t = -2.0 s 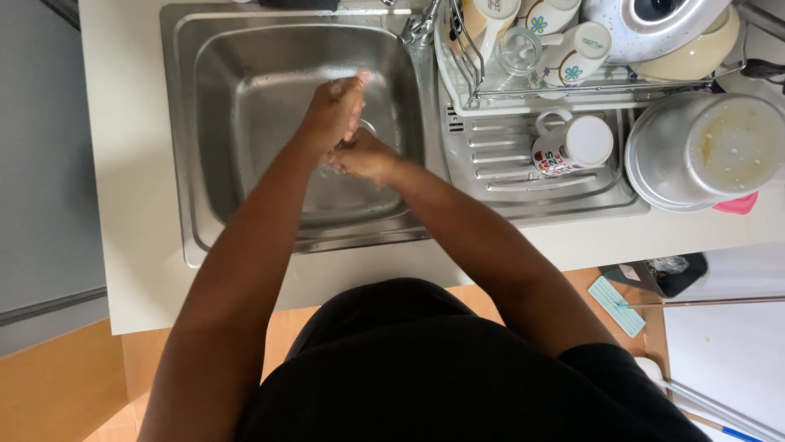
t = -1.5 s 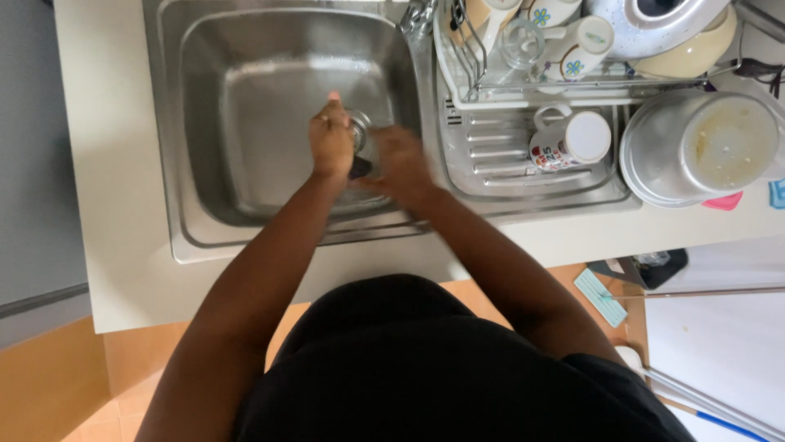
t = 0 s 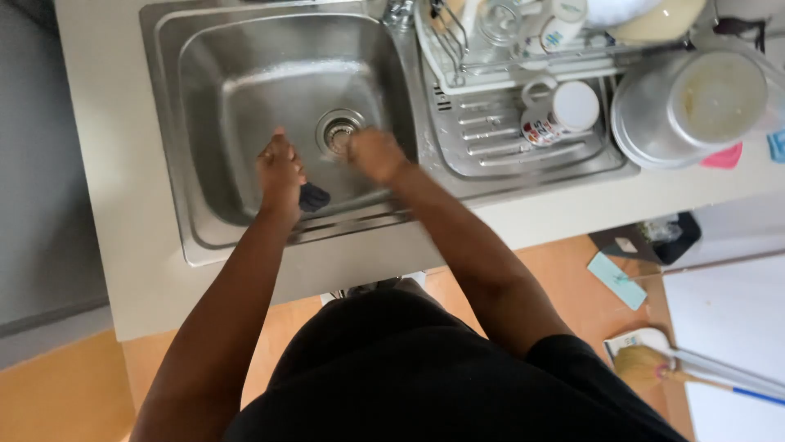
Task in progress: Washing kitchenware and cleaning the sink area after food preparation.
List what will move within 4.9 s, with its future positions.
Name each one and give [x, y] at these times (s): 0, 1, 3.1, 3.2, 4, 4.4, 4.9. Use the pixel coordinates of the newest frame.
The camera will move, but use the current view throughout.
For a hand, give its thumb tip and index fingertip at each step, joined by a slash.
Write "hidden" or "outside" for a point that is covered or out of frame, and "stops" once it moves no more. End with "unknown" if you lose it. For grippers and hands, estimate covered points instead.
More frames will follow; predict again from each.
dark grey cloth: [313, 196] [320, 215] [389, 224] [387, 227] [351, 166] [306, 149] [293, 130]
left hand: [278, 132]/[285, 161] [285, 159]/[297, 164] [374, 227]/[369, 211] [364, 200]/[369, 199] [334, 107]/[354, 136] [281, 129]/[287, 133] [308, 108]/[307, 112]
right hand: [328, 152]/[328, 150] [396, 167]/[390, 162] outside outside [335, 191]/[354, 194] [309, 171]/[327, 171] [286, 101]/[299, 125]

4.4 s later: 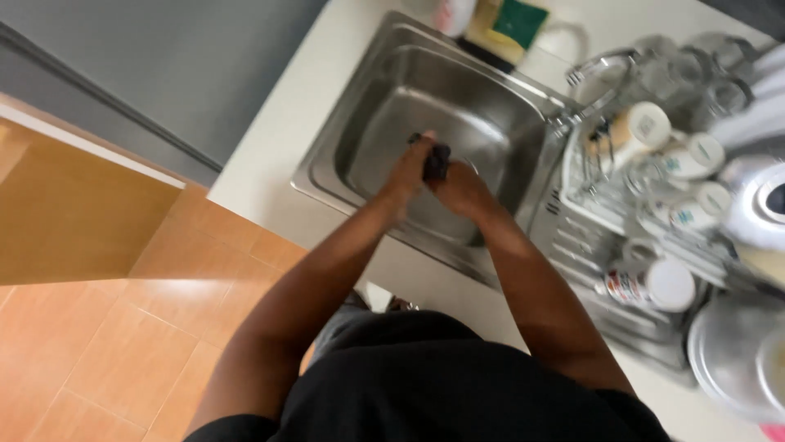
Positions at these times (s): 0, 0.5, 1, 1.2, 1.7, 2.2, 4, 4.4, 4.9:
dark grey cloth: [435, 161] [448, 138] [462, 115] [476, 117] [444, 131] [422, 140] [534, 167] [438, 168] [357, 158]
left hand: [436, 134]/[430, 142] [474, 129]/[469, 133] [495, 72]/[479, 100] [533, 92]/[502, 117] [494, 127]/[479, 152] [435, 105]/[428, 115] [489, 167]/[523, 137] [462, 172]/[441, 114] [371, 124]/[376, 148]
right hand: [425, 177]/[436, 188] [456, 118]/[454, 138] [461, 111]/[453, 135] [408, 157]/[436, 156] [417, 184]/[420, 182] [419, 209]/[419, 185] [592, 155]/[577, 128] [443, 142]/[447, 123] [452, 2]/outside

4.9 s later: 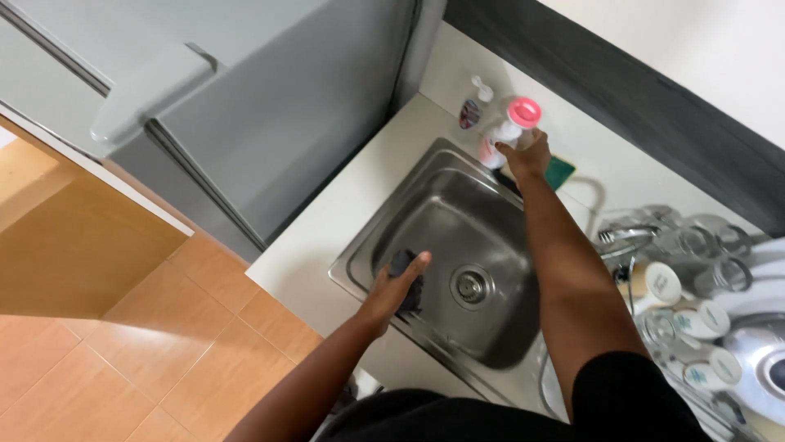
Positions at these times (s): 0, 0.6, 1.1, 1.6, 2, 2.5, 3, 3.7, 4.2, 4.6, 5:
dark grey cloth: [407, 277] [413, 251] [465, 285] [455, 305] [458, 299] [444, 288] [459, 266] [450, 258] [429, 206] [452, 234] [472, 223]
white soap bottle with pink label: [498, 145] [475, 171] [473, 238] [475, 252] [479, 250] [457, 235] [457, 206] [467, 207] [458, 250] [436, 272] [440, 269]
pink-topped soap pump head: [522, 115] [532, 133] [539, 200] [540, 204] [569, 213] [675, 221] [570, 232] [513, 230] [510, 254] [479, 272] [490, 262]
left hand: [432, 255]/[422, 267] [426, 219]/[424, 221] [455, 208]/[480, 219] [462, 219]/[489, 245] [464, 221]/[485, 245] [435, 215]/[465, 229] [432, 192]/[465, 198] [446, 200]/[472, 212] [424, 174]/[446, 174] [482, 222]/[492, 246] [510, 224]/[507, 237]
right hand: [494, 145]/[531, 131] [481, 166]/[498, 163] [479, 217]/[490, 186] [523, 239]/[550, 176] [533, 204]/[530, 182] [647, 205]/[637, 175] [529, 227]/[520, 214] [453, 235]/[477, 214] [463, 273]/[473, 242] [459, 275]/[446, 276] [452, 284]/[453, 258]

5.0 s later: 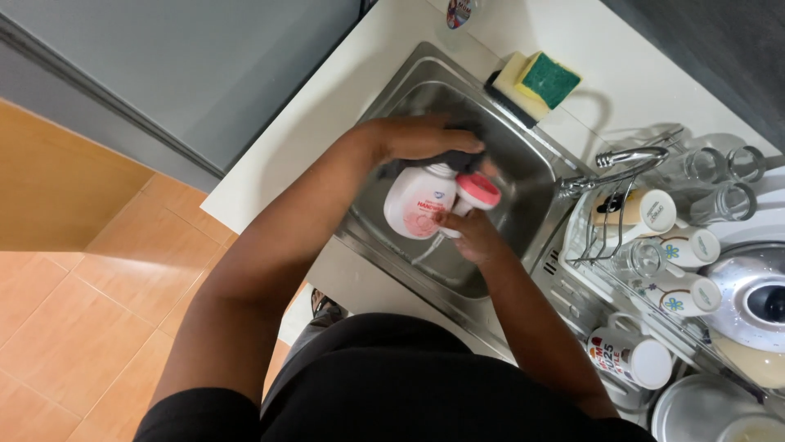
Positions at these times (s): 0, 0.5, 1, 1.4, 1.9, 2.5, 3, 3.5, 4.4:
dark grey cloth: [451, 150] [431, 167] [420, 191] [420, 194] [435, 190] [424, 180] stops
white soap bottle with pink label: [421, 201] [484, 142] [433, 151] [442, 154] [454, 149] [438, 130] [441, 139] stops
pink-topped soap pump head: [475, 194] [537, 177] [525, 164] [560, 128] [524, 128] [494, 90] [510, 108] stops
left hand: [495, 151]/[493, 167] [432, 104]/[467, 135] [410, 123]/[437, 147] [422, 129]/[443, 152] [441, 128]/[450, 152] [414, 107]/[443, 133] [428, 117]/[442, 143] [429, 124]/[437, 148] [432, 129]/[436, 148]
right hand: [434, 218]/[436, 190] [465, 176]/[487, 151] [491, 153]/[490, 147] [531, 109]/[528, 72] [495, 123]/[496, 96] [496, 148]/[518, 101] [455, 115]/[477, 103] [469, 118]/[482, 111] [470, 125]/[484, 98]

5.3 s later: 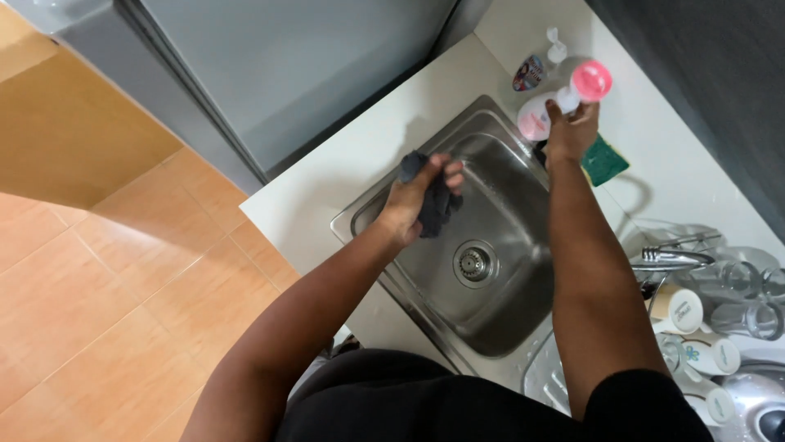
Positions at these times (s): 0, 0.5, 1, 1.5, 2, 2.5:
dark grey cloth: [430, 194] [489, 224] [493, 249] [450, 271] [231, 393] outside
pink-topped soap pump head: [587, 82] [589, 100] [589, 100] [589, 100] hidden hidden
left hand: [434, 157]/[449, 157] [497, 183]/[501, 170] [486, 216]/[492, 204] [473, 236]/[471, 217] [141, 380]/[155, 357] outside
right hand: [550, 102]/[584, 93] [524, 210]/[524, 217] [512, 240]/[511, 242] [502, 223]/[482, 222] [244, 364]/[221, 335] outside

